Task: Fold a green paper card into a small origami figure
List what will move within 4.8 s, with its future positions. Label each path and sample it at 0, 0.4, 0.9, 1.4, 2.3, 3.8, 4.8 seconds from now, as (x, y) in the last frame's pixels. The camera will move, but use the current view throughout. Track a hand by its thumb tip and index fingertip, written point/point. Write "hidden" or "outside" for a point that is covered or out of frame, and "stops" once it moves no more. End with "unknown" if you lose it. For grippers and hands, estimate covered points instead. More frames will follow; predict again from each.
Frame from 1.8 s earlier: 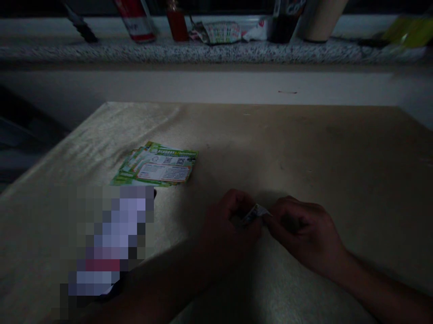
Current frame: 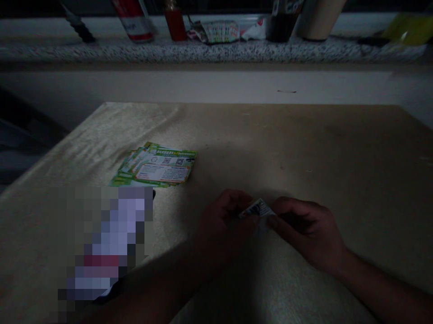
small folded printed paper card: (258, 213) (261, 217) (264, 238) (272, 238) (266, 211) (267, 214) (267, 218)
left hand: (258, 217)/(250, 204) (260, 217)/(246, 210) (268, 229)/(257, 216) (261, 241)/(265, 231) (255, 225)/(259, 214) (258, 220)/(253, 231) (259, 224)/(269, 215)
right hand: (268, 218)/(270, 225) (274, 218)/(270, 227) (273, 228)/(268, 226) (274, 220)/(270, 210) (281, 224)/(280, 219) (276, 218)/(282, 230) (276, 218)/(292, 230)

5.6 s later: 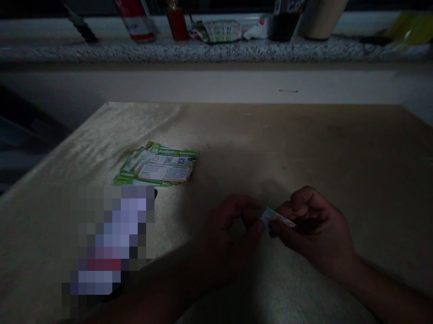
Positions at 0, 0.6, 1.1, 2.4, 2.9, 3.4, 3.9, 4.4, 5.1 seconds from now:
small folded printed paper card: (273, 218) (270, 221) (268, 221) (263, 215) (267, 214) (265, 218) (258, 217) (259, 222) (259, 218)
left hand: (259, 225)/(258, 213) (259, 217)/(256, 227) (259, 218)/(254, 228) (255, 212)/(251, 220) (263, 226)/(260, 231) (266, 229)/(266, 240) (259, 220)/(262, 224) (264, 229)/(264, 229) (261, 226)/(259, 226)
right hand: (273, 223)/(298, 217) (270, 225)/(298, 224) (271, 229)/(313, 233) (283, 213)/(278, 202) (271, 220)/(270, 229) (274, 229)/(276, 246) (272, 229)/(272, 233) (280, 232)/(279, 238) (282, 229)/(284, 233)

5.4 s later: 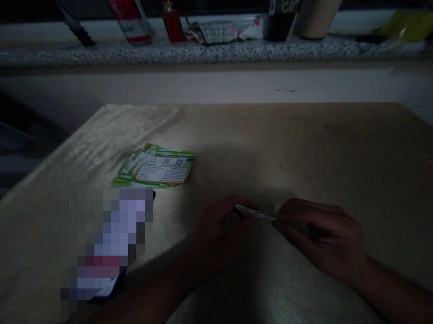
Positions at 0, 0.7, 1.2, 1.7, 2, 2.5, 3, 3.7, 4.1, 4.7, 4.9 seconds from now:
small folded printed paper card: (254, 213) (256, 210) (250, 210) (251, 213) (251, 213) (251, 213) (251, 213) (254, 214) (259, 213) (263, 213) (268, 215)
left hand: (250, 219)/(257, 213) (249, 211)/(238, 198) (254, 223)/(251, 196) (253, 227)/(254, 198) (254, 227)/(254, 197) (253, 227)/(254, 199) (253, 229)/(255, 200) (253, 227)/(258, 199) (259, 230)/(268, 204) (258, 228)/(260, 196) (262, 233)/(267, 198)
right hand: (279, 227)/(278, 229) (268, 223)/(263, 218) (266, 228)/(259, 220) (267, 229)/(257, 218) (266, 228)/(258, 219) (267, 228)/(257, 220) (268, 227)/(260, 219) (271, 222)/(261, 211) (275, 217)/(268, 211) (270, 221)/(266, 208) (272, 221)/(265, 207)

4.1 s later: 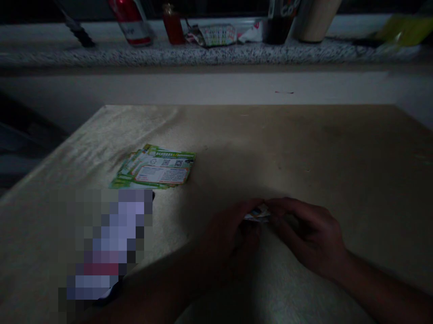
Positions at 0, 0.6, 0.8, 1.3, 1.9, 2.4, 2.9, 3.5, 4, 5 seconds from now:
small folded printed paper card: (258, 214) (262, 214) (267, 216) (270, 226) (276, 237) (280, 248) (279, 255) (267, 212) (264, 221) (264, 225)
left hand: (258, 231)/(266, 205) (257, 229)/(259, 197) (261, 233)/(266, 199) (261, 225)/(267, 214) (270, 244)/(268, 231) (272, 252)/(269, 239) (280, 265)/(285, 259) (257, 225)/(259, 209) (256, 236)/(268, 232) (261, 231)/(258, 241)
right hand: (274, 217)/(267, 211) (269, 222)/(265, 209) (271, 222)/(264, 208) (275, 225)/(270, 218) (268, 233)/(280, 225) (266, 247)/(271, 233) (263, 261)/(266, 235) (273, 231)/(271, 228) (274, 238)/(268, 235) (267, 231)/(272, 229)

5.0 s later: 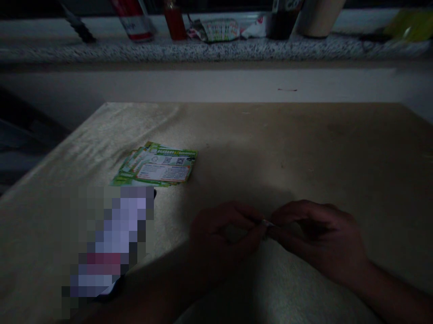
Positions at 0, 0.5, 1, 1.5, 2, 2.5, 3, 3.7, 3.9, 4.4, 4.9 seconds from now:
small folded printed paper card: (267, 224) (270, 225) (270, 231) (275, 246) (272, 254) (277, 259) (270, 244) (269, 232) (271, 242) (270, 240) (271, 252)
left hand: (264, 230)/(262, 240) (266, 231)/(265, 224) (265, 235)/(272, 235) (273, 240)/(275, 249) (274, 243)/(271, 255) (274, 253)/(273, 267) (266, 233)/(267, 246) (262, 228)/(261, 236) (264, 240)/(260, 248) (262, 238)/(265, 252) (265, 252)/(256, 262)
right hand: (270, 230)/(275, 228) (271, 233)/(268, 236) (272, 237)/(269, 237) (278, 242)/(288, 264) (282, 251)/(287, 275) (277, 255)/(289, 275) (269, 231)/(282, 251) (268, 232)/(276, 244) (271, 243)/(276, 252) (270, 239)/(270, 247) (273, 251)/(271, 266)

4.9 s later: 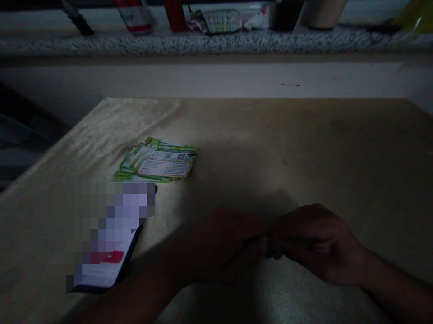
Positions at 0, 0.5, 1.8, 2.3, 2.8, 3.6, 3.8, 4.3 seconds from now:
small folded printed paper card: (272, 248) (271, 247) (269, 247) (271, 248) (270, 253) (271, 256) (270, 251) (265, 240)
left hand: (266, 247)/(257, 257) (264, 247)/(252, 263) (269, 230)/(253, 253) (269, 234)/(253, 256) (274, 233)/(258, 260) (274, 235)/(256, 260) (275, 232)/(256, 255) (266, 217)/(256, 246)
right hand: (274, 246)/(272, 261) (273, 245)/(270, 256) (275, 240)/(290, 259) (275, 238)/(288, 258) (275, 243)/(282, 261) (273, 240)/(285, 259) (275, 240)/(283, 258) (280, 235)/(272, 234)

